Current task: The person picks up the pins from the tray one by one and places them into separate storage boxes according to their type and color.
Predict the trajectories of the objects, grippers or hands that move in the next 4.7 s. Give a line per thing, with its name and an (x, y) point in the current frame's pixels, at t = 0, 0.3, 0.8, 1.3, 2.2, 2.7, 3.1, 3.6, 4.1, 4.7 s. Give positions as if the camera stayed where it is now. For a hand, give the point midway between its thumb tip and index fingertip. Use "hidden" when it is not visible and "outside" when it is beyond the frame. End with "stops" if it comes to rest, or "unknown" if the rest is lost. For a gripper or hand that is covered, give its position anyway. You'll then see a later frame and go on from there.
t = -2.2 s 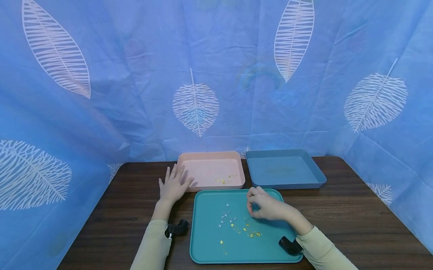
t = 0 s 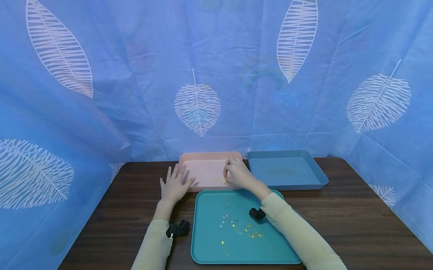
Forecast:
right hand: (231, 177) (231, 176) (230, 172) (229, 171) (231, 176) (237, 185) (244, 192) (250, 200) (255, 211) (260, 224)

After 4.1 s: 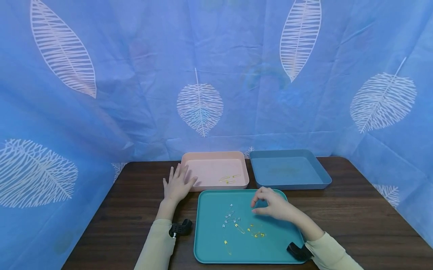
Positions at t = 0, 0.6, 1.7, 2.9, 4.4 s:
gold safety pin: (256, 226) (256, 226) (256, 226) (240, 203) (221, 177)
right hand: (258, 210) (263, 224) (266, 224) (249, 199) (229, 176)

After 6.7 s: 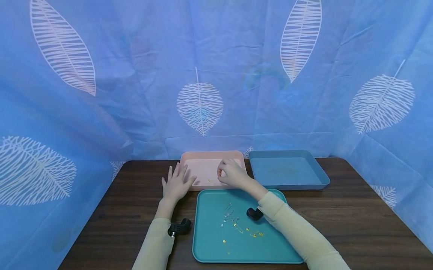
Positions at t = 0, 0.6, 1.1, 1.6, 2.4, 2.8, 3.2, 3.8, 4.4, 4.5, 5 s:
gold safety pin: (249, 232) (249, 232) (249, 232) (249, 232) (249, 232) (249, 232) (249, 232) (252, 229) (251, 229) (251, 228) (249, 217)
right hand: (225, 178) (237, 185) (245, 192) (252, 198) (258, 214) (259, 226) (261, 230) (263, 228) (264, 227) (263, 226) (260, 215)

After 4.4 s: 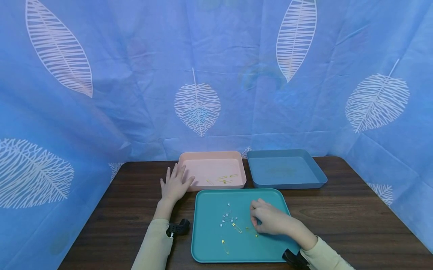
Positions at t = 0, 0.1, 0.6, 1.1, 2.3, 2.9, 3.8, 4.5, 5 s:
gold safety pin: (250, 228) (249, 227) (247, 217) (243, 206) (226, 184) (218, 177) (213, 175) stops
right hand: (262, 226) (261, 225) (258, 215) (252, 202) (236, 182) (228, 176) (220, 171) stops

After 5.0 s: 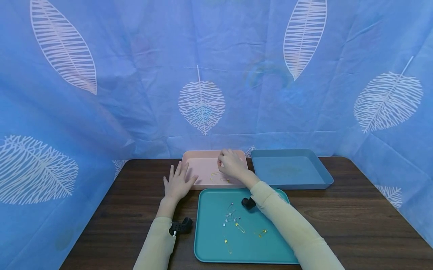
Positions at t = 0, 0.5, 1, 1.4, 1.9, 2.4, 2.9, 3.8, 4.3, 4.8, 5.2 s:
right hand: (225, 167) (230, 171) (240, 176) (249, 181) (259, 191) (265, 204) (269, 220) (272, 235) stops

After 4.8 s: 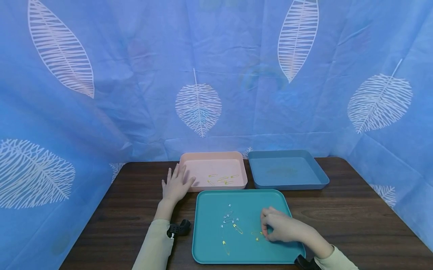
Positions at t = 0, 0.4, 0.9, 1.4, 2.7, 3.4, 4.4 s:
gold safety pin: (260, 238) (260, 237) (259, 230) (252, 217) (235, 186) (229, 177) (222, 169)
right hand: (272, 238) (272, 235) (269, 228) (262, 214) (247, 185) (239, 176) (232, 169)

